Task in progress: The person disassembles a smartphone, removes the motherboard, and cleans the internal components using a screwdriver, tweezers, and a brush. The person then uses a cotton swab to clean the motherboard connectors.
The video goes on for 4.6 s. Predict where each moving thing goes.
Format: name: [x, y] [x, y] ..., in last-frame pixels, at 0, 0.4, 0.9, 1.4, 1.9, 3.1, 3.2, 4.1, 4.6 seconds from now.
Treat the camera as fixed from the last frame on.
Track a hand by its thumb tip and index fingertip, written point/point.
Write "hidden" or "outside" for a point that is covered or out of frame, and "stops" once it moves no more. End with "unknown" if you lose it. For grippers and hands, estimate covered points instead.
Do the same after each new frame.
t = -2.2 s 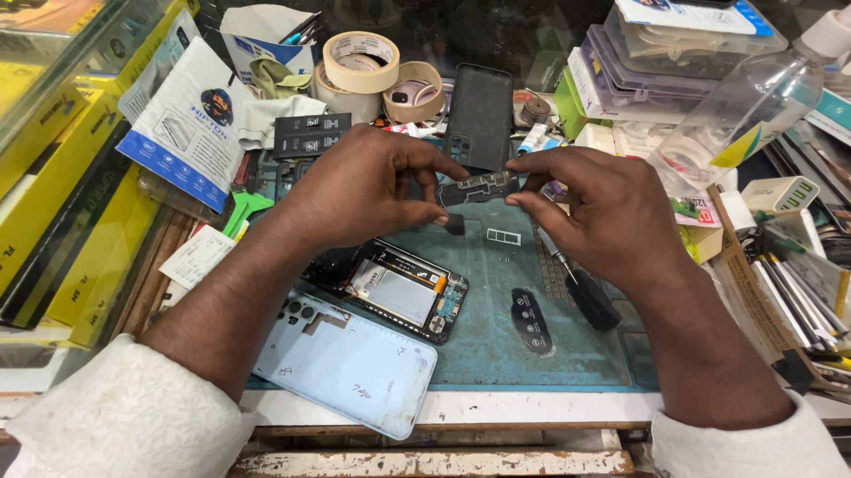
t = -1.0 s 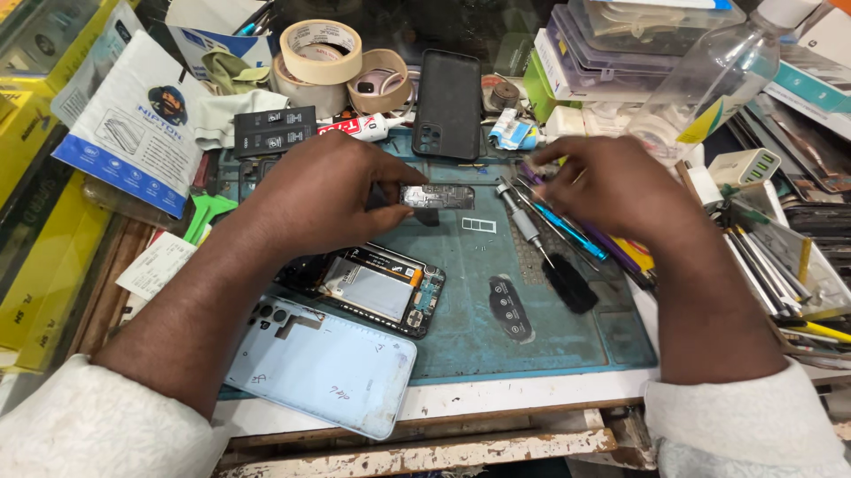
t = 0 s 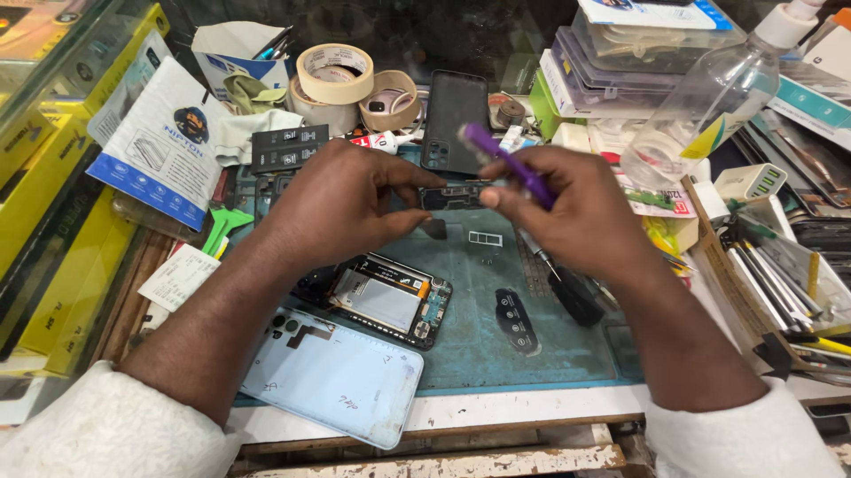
small black phone board module: [456, 197] [449, 189] [436, 160] [444, 159] [434, 159] [441, 182] [439, 187] [444, 192] [431, 188]
purple toothbrush: [529, 181] [515, 179] [543, 163] [492, 192] [541, 158] [555, 161] [513, 194] [503, 202] [544, 169]
left hand: [425, 222]/[440, 184] [432, 200]/[450, 189] [419, 174]/[436, 166] [416, 174]/[437, 164] [411, 174]/[430, 166] [419, 190]/[437, 179] [422, 189]/[440, 181] [420, 198]/[440, 190] [416, 194]/[432, 190]
right hand: [491, 203]/[492, 187] [474, 193]/[476, 182] [518, 155]/[523, 161] [474, 194]/[479, 189] [523, 153]/[526, 157] [534, 155]/[537, 162] [491, 195]/[500, 192] [481, 203]/[493, 196] [517, 171]/[528, 172]

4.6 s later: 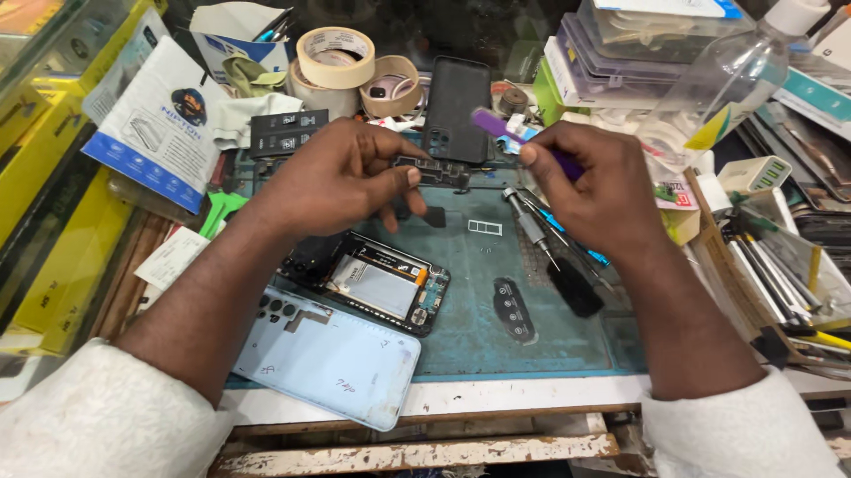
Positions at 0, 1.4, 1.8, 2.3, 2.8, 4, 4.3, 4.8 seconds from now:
small black phone board module: [432, 171] [443, 167] [430, 160] [421, 162] [423, 164] [466, 197] stops
purple toothbrush: [548, 154] [498, 206] [500, 162] [516, 162] [512, 166] [513, 176] stops
left hand: [416, 176]/[433, 173] [440, 180]/[450, 166] [420, 154]/[447, 156] [408, 145]/[444, 131] [415, 149]/[451, 138] [391, 269]/[399, 238] [387, 252]/[402, 247] [391, 260]/[409, 254]
right hand: [521, 156]/[531, 157] [449, 230]/[452, 191] [493, 162]/[494, 175] [493, 156]/[500, 165] [483, 177]/[496, 169] [487, 195]/[499, 184] [487, 193]/[500, 177] [500, 188]/[508, 176]

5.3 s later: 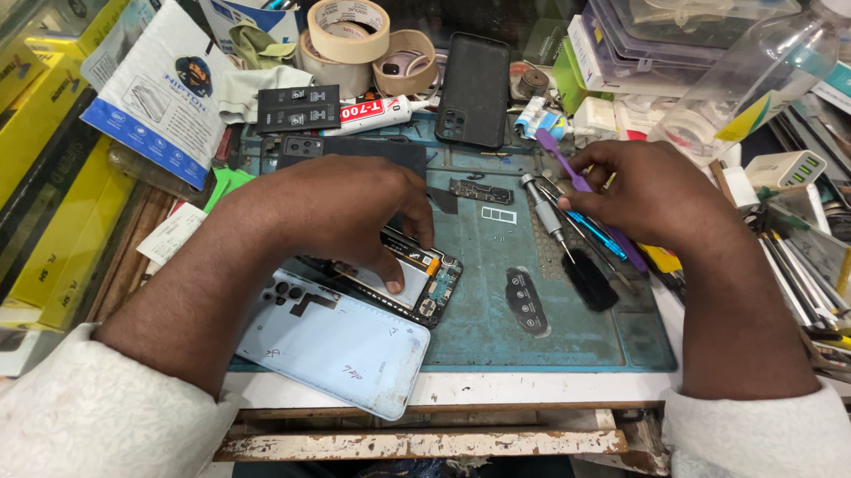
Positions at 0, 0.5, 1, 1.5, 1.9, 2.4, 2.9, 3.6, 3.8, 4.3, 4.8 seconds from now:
purple toothbrush: [588, 197] [591, 213] [595, 223] stops
thin metal pry tool: [592, 244] [592, 244] [592, 244] [596, 248] [598, 250] [650, 144] [563, 226] [543, 213] [541, 207] [542, 224] [541, 225]
right hand: [564, 203]/[578, 171] [576, 225]/[591, 193] [584, 229]/[597, 200] [582, 226]/[581, 225] [590, 239]/[601, 237] [638, 150]/[642, 155] [499, 241]/[488, 226] [487, 274]/[478, 271] [484, 278]/[475, 274] [477, 288]/[466, 279] [479, 296]/[467, 289]

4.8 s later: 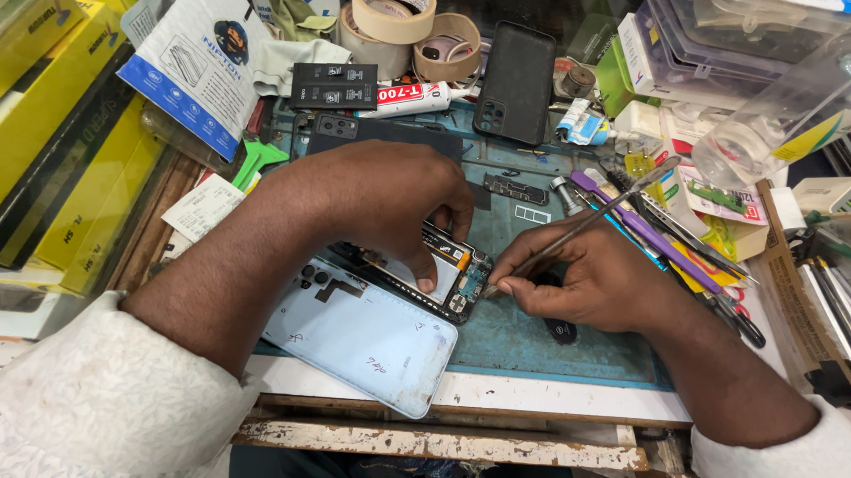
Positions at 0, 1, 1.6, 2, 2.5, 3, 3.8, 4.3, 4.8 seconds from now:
thin metal pry tool: [581, 226] [584, 234] [582, 232] [584, 226] [585, 223] [585, 225] [583, 222] [586, 220] [608, 198]
right hand: [508, 294]/[496, 285] [508, 294]/[497, 285] [509, 296]/[501, 285] [511, 294]/[503, 286] [510, 283]/[499, 273] [509, 288]/[501, 280] [512, 289]/[503, 280] [509, 284]/[502, 274] [521, 267]/[516, 262]

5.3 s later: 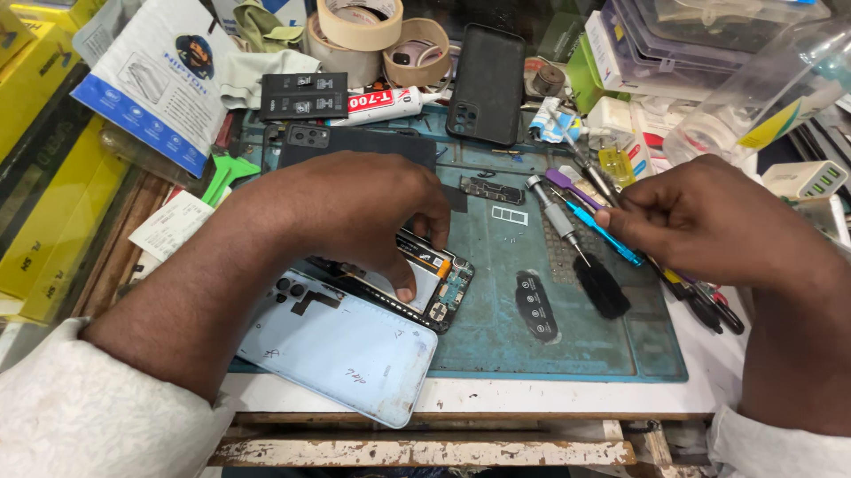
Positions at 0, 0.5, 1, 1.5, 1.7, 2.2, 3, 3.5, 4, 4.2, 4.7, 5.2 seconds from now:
purple toothbrush: [617, 223] [618, 225] [550, 260] [541, 313] [529, 315] [526, 300] [536, 314] [536, 315] [539, 315] [531, 307] [536, 314] [535, 316]
right hand: [613, 220]/[644, 249] [599, 218]/[616, 203] [572, 288]/[515, 240] [578, 341]/[497, 302] [561, 347]/[478, 310] [552, 336]/[477, 289] [566, 345]/[486, 308] [566, 347]/[492, 314] [573, 346]/[496, 309] [556, 340]/[487, 298] [563, 341]/[494, 308] [570, 342]/[492, 308]

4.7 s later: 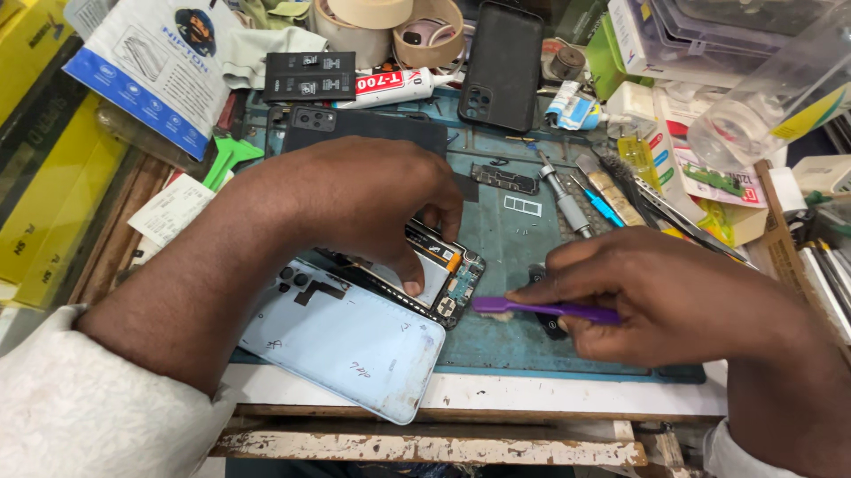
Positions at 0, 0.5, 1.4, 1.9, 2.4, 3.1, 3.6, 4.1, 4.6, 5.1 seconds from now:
purple toothbrush: [558, 311] [558, 313] [543, 304] [550, 303] [555, 308] [555, 300] [559, 302] [561, 306] [557, 301] [569, 288]
right hand: [582, 338]/[510, 301] [590, 340]/[508, 302] [566, 336]/[502, 299] [568, 333]/[506, 298] [568, 339]/[500, 298] [572, 335]/[510, 293] [582, 334]/[510, 291] [588, 335]/[514, 293] [580, 335]/[512, 291] [585, 325]/[525, 276]

